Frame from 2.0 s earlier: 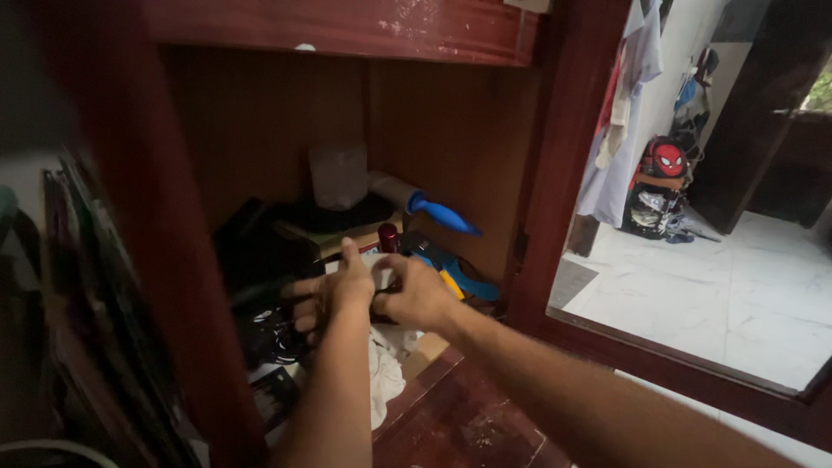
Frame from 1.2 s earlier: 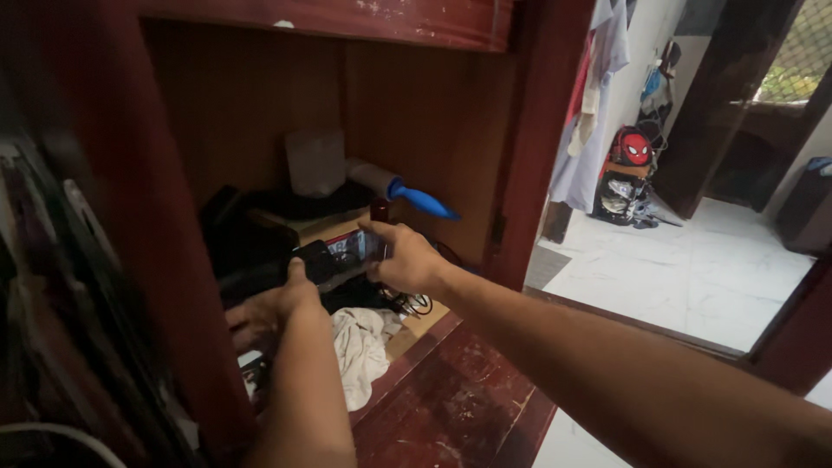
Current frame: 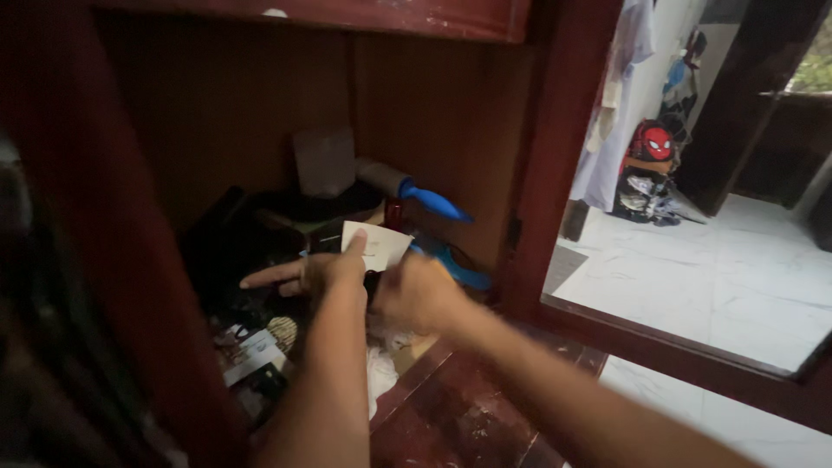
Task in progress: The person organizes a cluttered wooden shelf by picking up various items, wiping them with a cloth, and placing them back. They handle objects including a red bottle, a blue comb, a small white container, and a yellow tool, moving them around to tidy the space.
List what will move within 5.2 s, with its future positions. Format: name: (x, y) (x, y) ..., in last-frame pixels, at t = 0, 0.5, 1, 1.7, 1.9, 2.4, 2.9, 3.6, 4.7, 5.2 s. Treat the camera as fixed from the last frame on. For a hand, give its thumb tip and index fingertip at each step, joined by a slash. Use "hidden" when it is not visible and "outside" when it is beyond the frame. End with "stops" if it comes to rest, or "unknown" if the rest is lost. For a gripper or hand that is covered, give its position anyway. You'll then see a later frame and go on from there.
white cloth: (380, 369) (271, 333) (277, 313) (268, 378) (272, 373) (282, 362) (294, 357) hidden (274, 357) (304, 357)
white paper card: (377, 247) (374, 243) (384, 244) (381, 254) (377, 255) (370, 278) stops
left hand: (366, 238)/(252, 285) (359, 234)/(258, 281) (361, 243)/(278, 280) (348, 248)/(253, 291) (350, 242)/(252, 294) (368, 239)/(283, 273) (380, 238)/(303, 268) (371, 231)/(302, 261) (384, 237)/(321, 252) (362, 277)/(368, 251)
right hand: (384, 300)/(387, 289) (335, 422)/(334, 390) (322, 429)/(323, 400) (338, 439)/(340, 413) (384, 395)/(392, 375) (345, 414)/(343, 386) (373, 449)/(367, 424) (355, 443)/(348, 420) (328, 447)/(317, 425) (306, 448)/(293, 426)

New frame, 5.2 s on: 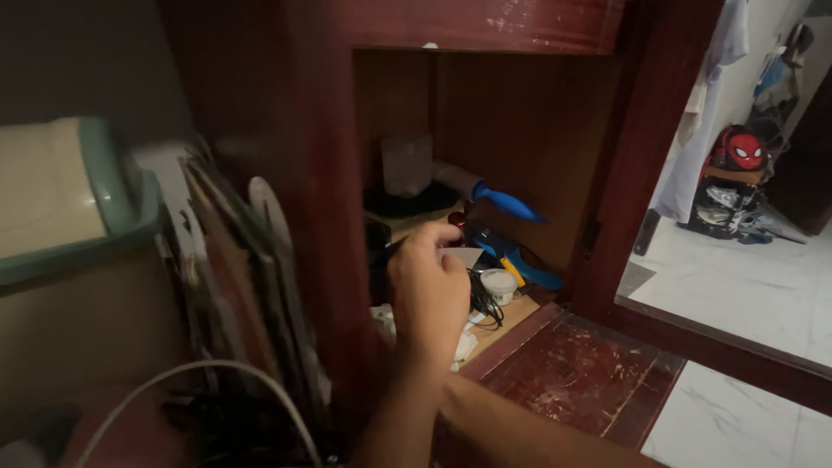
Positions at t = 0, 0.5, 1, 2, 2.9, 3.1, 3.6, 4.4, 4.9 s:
white cloth: (385, 328) (391, 320) (379, 334) (410, 369) (411, 381) (410, 401) (422, 373) (421, 394) (446, 357)
left hand: (446, 256)/(451, 235) (467, 325)/(489, 313) (432, 384)/(453, 386) (419, 424)/(422, 409) outside outside outside outside outside
right hand: (384, 407)/(371, 388) (383, 391)/(371, 373) (382, 376)/(369, 359) (434, 378)/(395, 378) (447, 396)/(408, 368) (414, 397)/(371, 387) (427, 379)/(403, 359) (368, 430)/(346, 410) (358, 437)/(347, 418)

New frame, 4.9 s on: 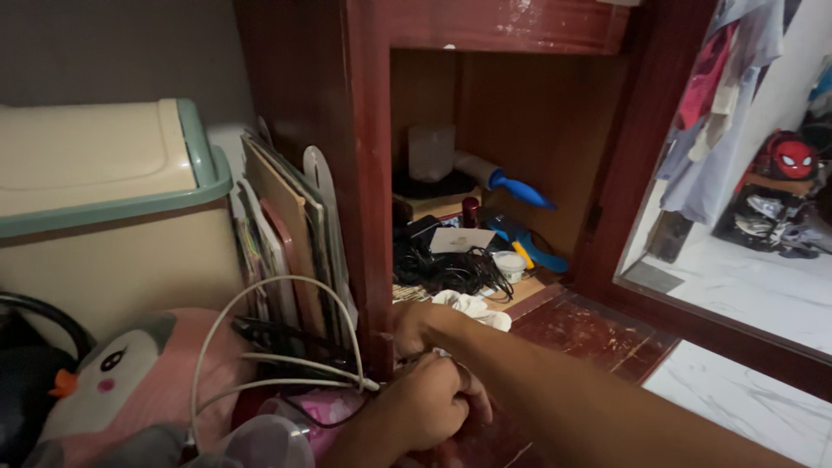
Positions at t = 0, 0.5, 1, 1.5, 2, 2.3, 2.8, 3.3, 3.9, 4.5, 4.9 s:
white cloth: (468, 312) (465, 331) (492, 321) (488, 291) (494, 310) (468, 331) (553, 298) (560, 345) (560, 354) (551, 360) (574, 403)
clear round plastic container: (263, 445) (263, 445) (263, 445) (263, 445) (263, 445) (263, 445) (263, 445) (263, 445) (263, 445) (266, 440) (266, 424)
left hand: (454, 405)/(479, 415) (462, 396)/(488, 406) (462, 357)/(469, 307) (451, 324)/(447, 290) (458, 294)/(448, 272) (481, 326)/(473, 306) (508, 404)/(502, 395) (484, 325)/(495, 342) (495, 346)/(503, 341) (508, 380)/(515, 373) (496, 395)/(499, 386)
right hand: (390, 369)/(381, 355) (465, 315)/(463, 314) (522, 366)/(521, 368) (489, 306)/(479, 287) (429, 344)/(420, 334) (456, 308)/(447, 323) (564, 275)/(558, 281) (528, 347)/(511, 322) (550, 278)/(548, 277) outside/(246, 402) (343, 390)/(300, 357)

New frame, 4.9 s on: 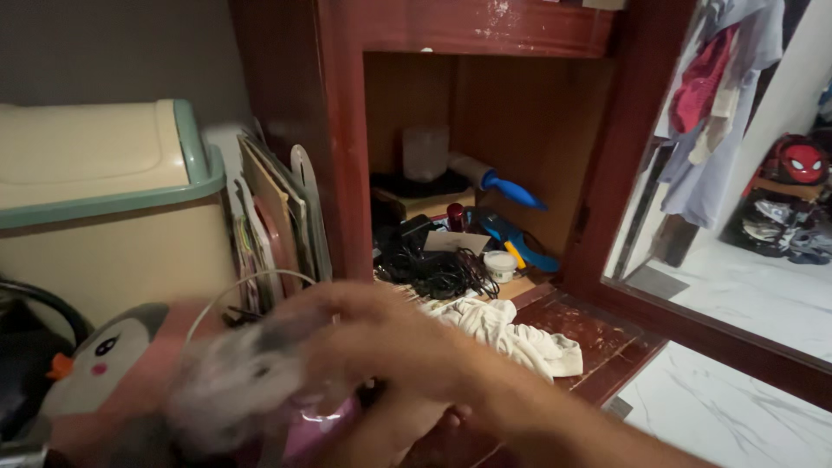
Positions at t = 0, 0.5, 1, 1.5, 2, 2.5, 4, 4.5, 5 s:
white cloth: (501, 335) (501, 335) (519, 346) (556, 338) (546, 290) stops
white paper card: (456, 242) (456, 242) (456, 242) (456, 242) (435, 230) hidden hidden hidden hidden
clear round plastic container: (241, 386) (477, 309) (426, 272) (399, 264) (439, 231) (426, 233) (460, 221) (436, 240) (432, 238)
red bottle: (455, 217) (455, 217) (455, 217) (455, 217) (455, 217) (455, 217) (483, 204) (476, 212) (477, 212)
left hand: (473, 382)/(477, 375) (469, 330)/(410, 295) (456, 293)/(395, 244) (421, 281)/(363, 250) (458, 251)/(409, 199) (444, 258)/(392, 208) (484, 228)/(436, 212) (454, 251)/(412, 234) (439, 259)/(392, 222)
right hand: (312, 359)/(277, 333) (513, 313)/(484, 277) (514, 363)/(501, 338) (497, 300)/(504, 288) (419, 269)/(411, 239) (409, 290)/(400, 282) (478, 230)/(485, 220) (474, 240)/(487, 210) (457, 253)/(469, 230)

